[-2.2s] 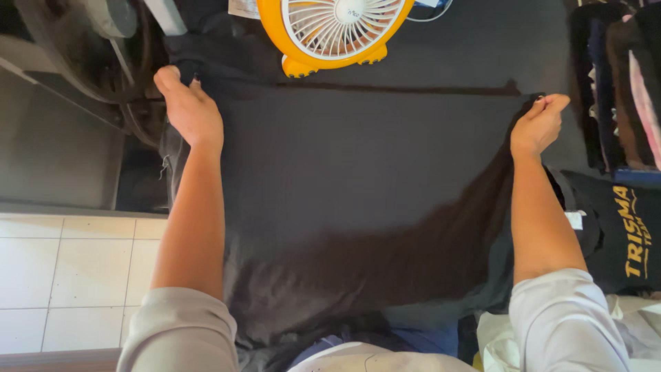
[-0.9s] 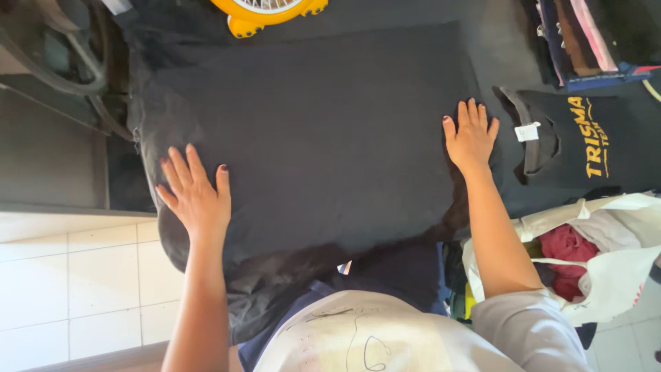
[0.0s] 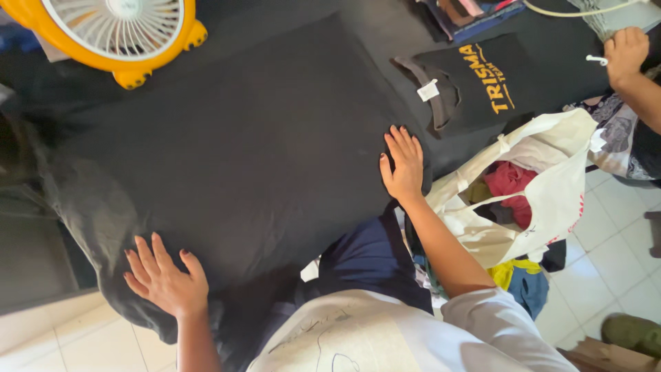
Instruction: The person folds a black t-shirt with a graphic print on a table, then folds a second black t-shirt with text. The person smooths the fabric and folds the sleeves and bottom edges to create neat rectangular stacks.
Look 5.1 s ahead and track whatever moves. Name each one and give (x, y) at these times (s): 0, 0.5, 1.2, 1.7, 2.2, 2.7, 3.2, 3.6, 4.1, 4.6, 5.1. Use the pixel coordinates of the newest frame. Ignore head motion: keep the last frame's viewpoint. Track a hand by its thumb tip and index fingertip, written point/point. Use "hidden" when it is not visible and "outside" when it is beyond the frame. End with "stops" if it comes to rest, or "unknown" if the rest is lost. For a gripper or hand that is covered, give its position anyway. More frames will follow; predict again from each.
plain black t-shirt: (243, 176) (243, 176) (243, 176) (243, 176) (243, 176) (243, 176) (243, 176) (215, 184) (229, 177) (249, 159) (252, 171)
left hand: (183, 252)/(154, 236) (184, 252)/(158, 236) (183, 256)/(155, 241) (191, 260)/(161, 247) (202, 259)/(174, 246) (169, 272)/(138, 255) (169, 269)/(138, 253) (153, 300)/(148, 286) (147, 331)/(127, 330) (149, 339)/(124, 340) (153, 339)/(153, 342)
right hand: (384, 156)/(388, 136) (384, 155)/(387, 137) (381, 157)/(383, 139) (392, 158)/(392, 141) (401, 159)/(400, 142) (375, 170)/(375, 152) (376, 165)/(376, 147) (400, 176)/(399, 168) (418, 181)/(427, 175) (435, 168)/(438, 161) (414, 180)/(418, 180)

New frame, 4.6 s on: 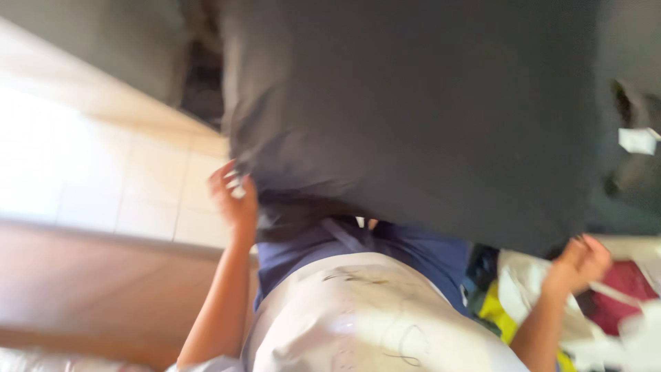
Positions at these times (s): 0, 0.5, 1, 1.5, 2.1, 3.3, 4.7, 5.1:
plain black t-shirt: (408, 98) (395, 112) (406, 115) (409, 112) (392, 91) (400, 108) (388, 98) (381, 100)
left hand: (247, 178)/(231, 163) (244, 179)/(241, 181) (255, 193)/(246, 190) (239, 185)/(244, 164) (280, 88)/(258, 59) (247, 115)/(243, 122) (251, 129)/(230, 111) (358, 127)/(353, 96)
right hand: (577, 239)/(587, 235) (543, 233)/(545, 234) (553, 249)/(563, 251) (634, 252)/(640, 241) (587, 119)/(597, 110) (585, 162)/(596, 162) (605, 169)/(632, 163) (595, 142)/(600, 140)

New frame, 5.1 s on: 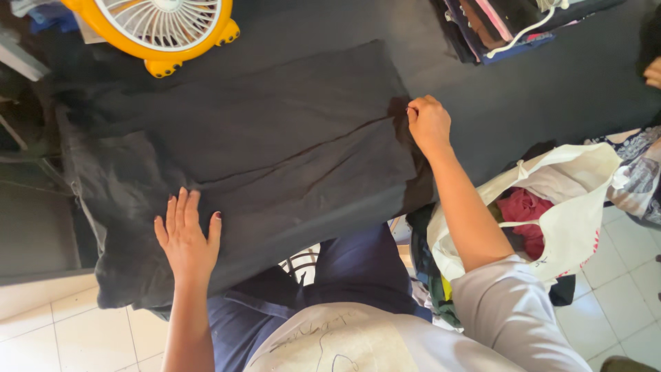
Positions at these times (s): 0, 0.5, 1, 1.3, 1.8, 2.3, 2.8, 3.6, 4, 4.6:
left hand: (216, 215)/(195, 194) (213, 214)/(186, 192) (270, 206)/(251, 179) (271, 206)/(250, 178) (261, 201)/(237, 174) (261, 197)/(237, 171) (263, 201)/(237, 174) (265, 204)/(238, 176) stops
right hand: (409, 110)/(412, 107) (425, 98)/(425, 95) (430, 125)/(440, 110) (333, 170)/(336, 147) (398, 134)/(411, 112) (443, 162)/(446, 164) (463, 154)/(464, 156) (372, 152)/(381, 125) (391, 139)/(406, 115) (391, 133)/(408, 109)

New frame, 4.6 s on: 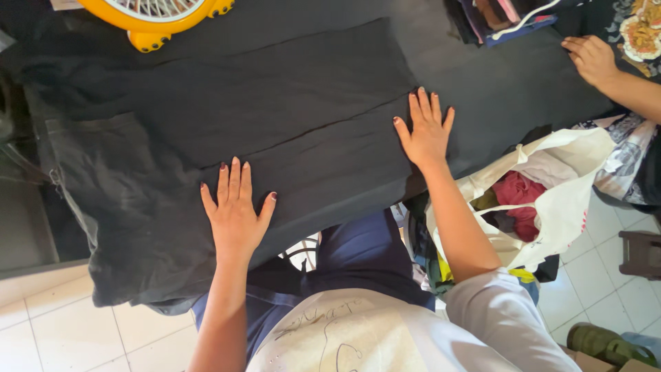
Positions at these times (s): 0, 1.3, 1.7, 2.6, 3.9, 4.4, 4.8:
left hand: (272, 195)/(243, 165) (277, 194)/(252, 165) (276, 196)/(252, 169) (269, 192)/(248, 167) (328, 155)/(308, 124) stops
right hand: (396, 120)/(412, 95) (405, 118)/(418, 100) (404, 121)/(417, 103) (402, 124)/(413, 107) (395, 126)/(405, 109) stops

